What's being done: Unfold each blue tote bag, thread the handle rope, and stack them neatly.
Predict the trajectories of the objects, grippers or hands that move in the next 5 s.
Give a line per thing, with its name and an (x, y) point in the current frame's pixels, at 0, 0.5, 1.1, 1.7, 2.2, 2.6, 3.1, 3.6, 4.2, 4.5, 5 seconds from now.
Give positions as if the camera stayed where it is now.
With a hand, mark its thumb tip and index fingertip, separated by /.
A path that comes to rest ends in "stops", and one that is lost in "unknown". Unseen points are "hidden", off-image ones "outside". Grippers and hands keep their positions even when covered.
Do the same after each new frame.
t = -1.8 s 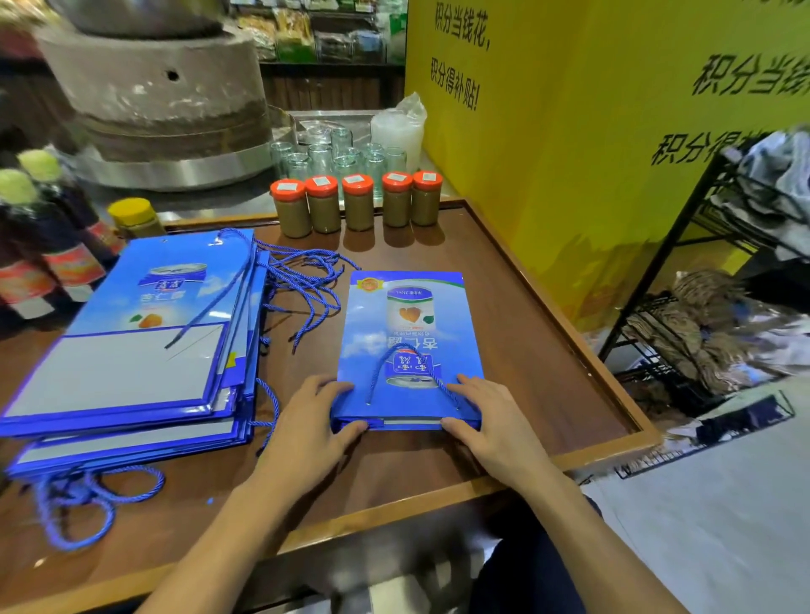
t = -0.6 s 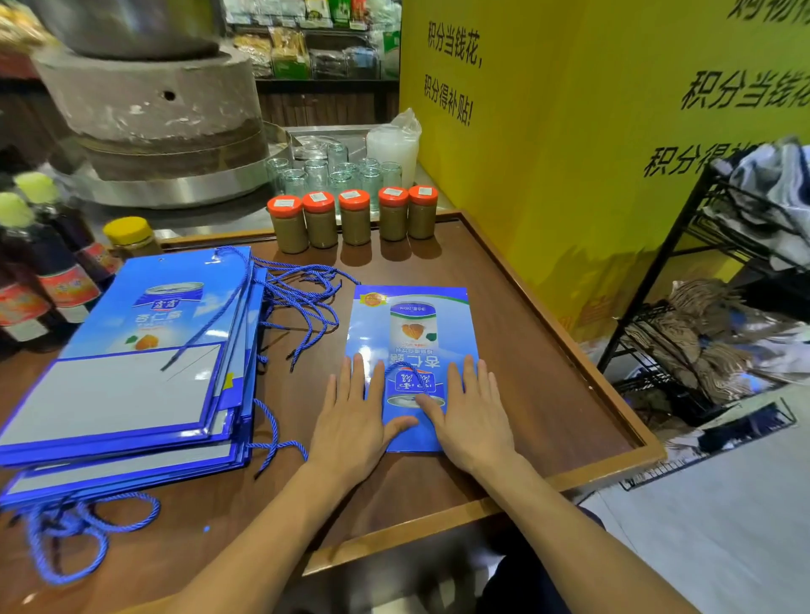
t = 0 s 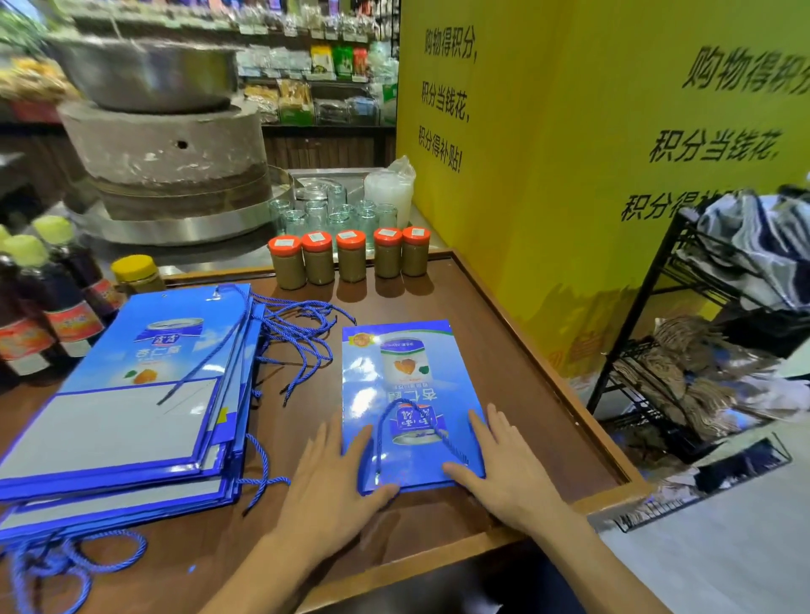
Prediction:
blue tote bag with rope handles: (408, 396) (438, 374) (465, 345) (454, 339) stops
blue tote bag with rope handles: (144, 375) (144, 375) (144, 375) (144, 375) (144, 375) (162, 373) (275, 411) (427, 412) (431, 404) (427, 402) (438, 398)
left hand: (397, 477)/(368, 415) (433, 450)/(408, 409) (467, 412)/(445, 401) (280, 363)/(269, 357) (72, 411)/(47, 407) (81, 431)/(56, 409) (124, 372)/(132, 380) (305, 433)/(290, 408) (339, 400)/(306, 400) (347, 404)/(313, 402) (344, 407)/(323, 391)
right hand: (445, 458)/(471, 405) (480, 436)/(492, 399) (520, 398)/(524, 374) (368, 364)/(385, 350) (190, 381)/(224, 374) (209, 385)/(234, 357) (341, 400)/(334, 360) (481, 382)/(479, 358) (468, 388)/(481, 384) (436, 387)/(436, 384) (365, 364)/(375, 358)

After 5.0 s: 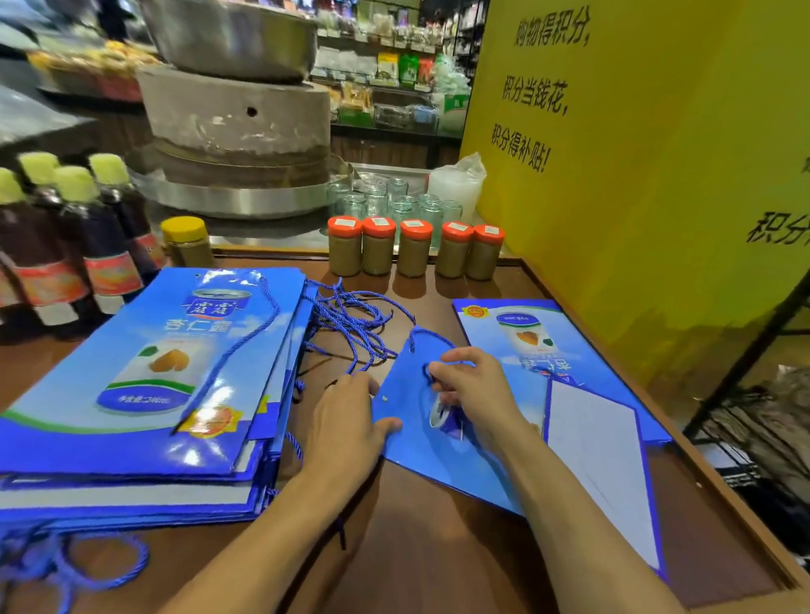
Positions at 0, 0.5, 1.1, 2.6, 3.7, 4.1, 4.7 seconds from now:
blue tote bag with rope handles: (519, 424) (517, 432) (520, 438) (524, 429) (535, 426) (541, 427) (520, 429)
left hand: (402, 417)/(379, 394) (397, 415)/(383, 403) (380, 401)/(386, 388) (394, 418)/(396, 404) (406, 412)/(407, 402) (401, 415)/(399, 410) (387, 401)/(370, 426)
right hand: (433, 368)/(444, 364) (401, 409)/(420, 403) (420, 381)/(419, 382) (423, 380)/(405, 380) (431, 368)/(422, 352) (467, 340)/(456, 330) (470, 348)/(465, 342)

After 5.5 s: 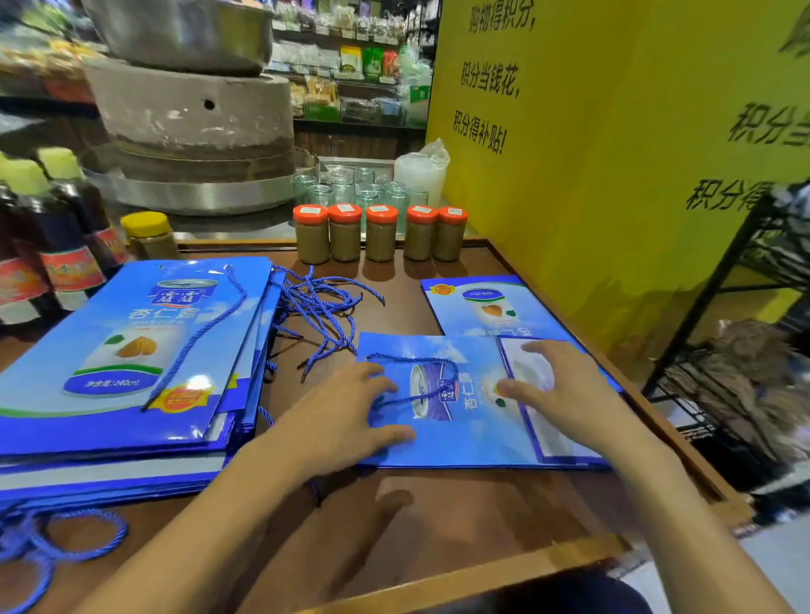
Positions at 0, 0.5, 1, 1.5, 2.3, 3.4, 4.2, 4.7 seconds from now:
blue tote bag with rope handles: (481, 398) (513, 387) (484, 277) (452, 346) (463, 357) (473, 389) (484, 417) (483, 414)
left hand: (413, 432)/(395, 384) (387, 442)/(395, 421) (339, 331)/(361, 338) (362, 370)/(349, 349) (371, 364)/(351, 340) (350, 379)/(337, 343) (361, 385)/(349, 365) (360, 379)/(355, 362)
right hand: (495, 385)/(523, 352) (641, 410)/(667, 369) (487, 356)/(482, 341) (483, 368)/(476, 403) (369, 428)/(385, 382) (423, 295)/(428, 299) (397, 345)/(393, 349) (383, 356)/(381, 352)

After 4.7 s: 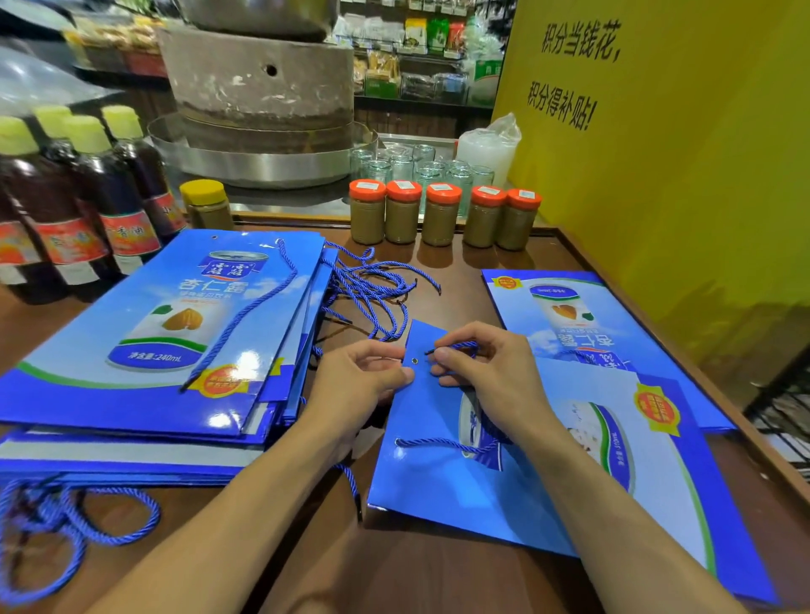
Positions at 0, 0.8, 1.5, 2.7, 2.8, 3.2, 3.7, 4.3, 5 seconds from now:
blue tote bag with rope handles: (557, 437) (559, 442) (563, 443) (569, 451) (568, 451) (565, 453) (546, 448) (567, 471) (442, 390)
left hand: (413, 377)/(407, 357) (416, 366)/(414, 350) (422, 372)/(425, 358) (413, 382)/(409, 389) (409, 380)/(405, 386) (419, 387)/(406, 382) (410, 378)/(403, 353) (432, 395)/(420, 372) (396, 447)/(361, 403)
right hand: (440, 354)/(438, 349) (433, 358)/(435, 357) (446, 359)/(420, 345) (440, 352)/(434, 359) (440, 351)/(437, 359) (461, 328)/(452, 332) (525, 384)/(521, 373) (508, 530)/(537, 482) (526, 484)/(545, 434)

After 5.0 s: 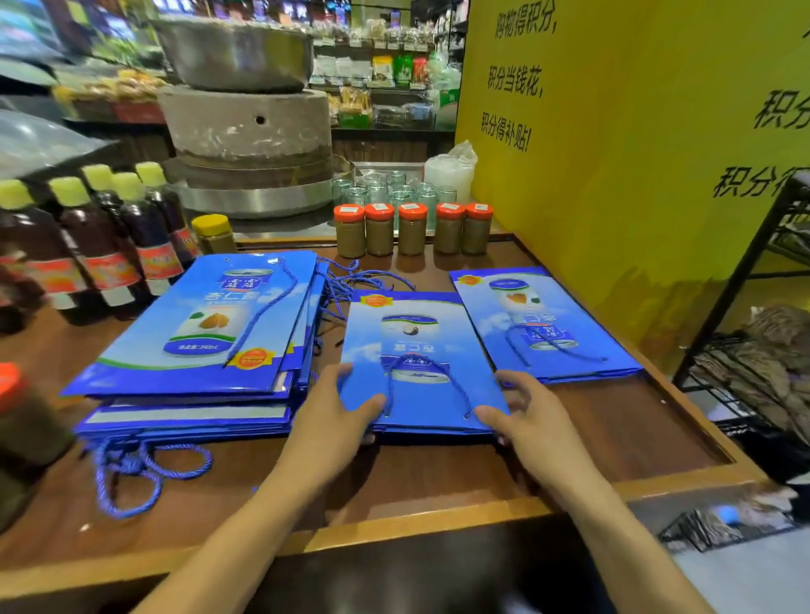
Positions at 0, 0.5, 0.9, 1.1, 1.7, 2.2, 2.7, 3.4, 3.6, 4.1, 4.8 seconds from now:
blue tote bag with rope handles: (414, 352) (439, 311) (433, 353) (429, 354) (426, 351) (431, 356) (461, 241) (548, 288) (554, 301) (551, 300) (543, 300)
left hand: (384, 395)/(356, 368) (396, 356)/(385, 332) (416, 383)/(405, 349) (428, 402)/(411, 361) (427, 415)/(403, 367) (339, 416)/(383, 386) (338, 274)/(340, 294) (469, 311)/(468, 308) (489, 326)/(470, 334) (506, 301)/(486, 280) (514, 315)/(498, 304)
right hand: (478, 410)/(492, 378) (494, 361)/(500, 329) (476, 379)/(486, 371) (470, 393)/(462, 363) (460, 404)/(455, 377) (521, 411)/(487, 398) (509, 339)/(525, 322) (569, 293)/(573, 290) (576, 299)/(584, 303) (543, 311)/(553, 300) (567, 293)/(570, 308)

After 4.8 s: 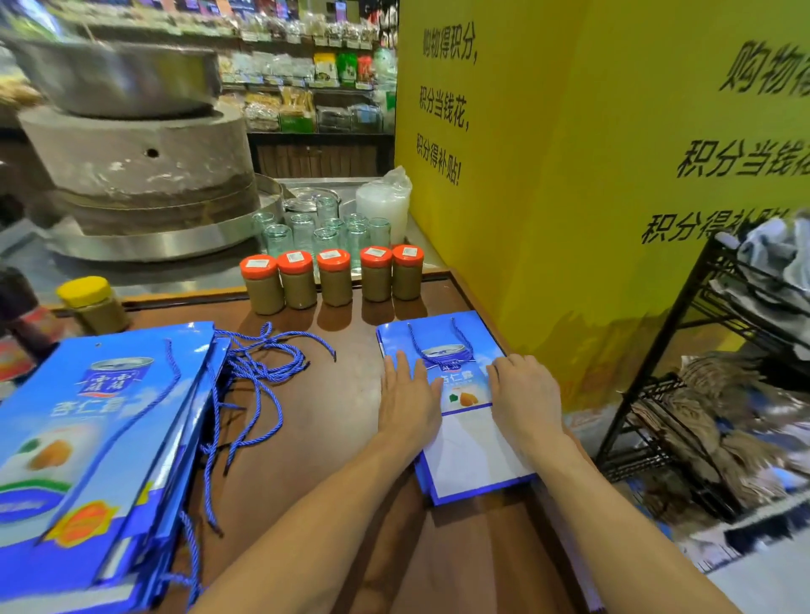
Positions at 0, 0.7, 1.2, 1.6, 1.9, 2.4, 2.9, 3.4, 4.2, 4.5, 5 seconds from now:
blue tote bag with rope handles: (458, 399) (431, 403) stops
blue tote bag with rope handles: (70, 437) (70, 437) (99, 439) (190, 460) (340, 507) (396, 466) (398, 453) (408, 444) (406, 455) stops
left hand: (440, 391)/(424, 373) (30, 451)/(33, 435) outside (0, 476)/outside (155, 464)/(145, 435) (256, 475)/(247, 463) (280, 454)/(258, 453) (272, 482)/(271, 454) (273, 477)/(274, 453) (275, 477)/(274, 451) (283, 486)/(280, 474)
right hand: (494, 366)/(498, 380) (214, 400)/(239, 405) (152, 442)/(172, 427) (256, 445)/(261, 403) (393, 441)/(368, 411) (430, 413)/(430, 392) (442, 469)/(452, 479) (313, 449)/(316, 444) (298, 448)/(304, 450) (294, 453)/(301, 448) (304, 461)/(288, 430)

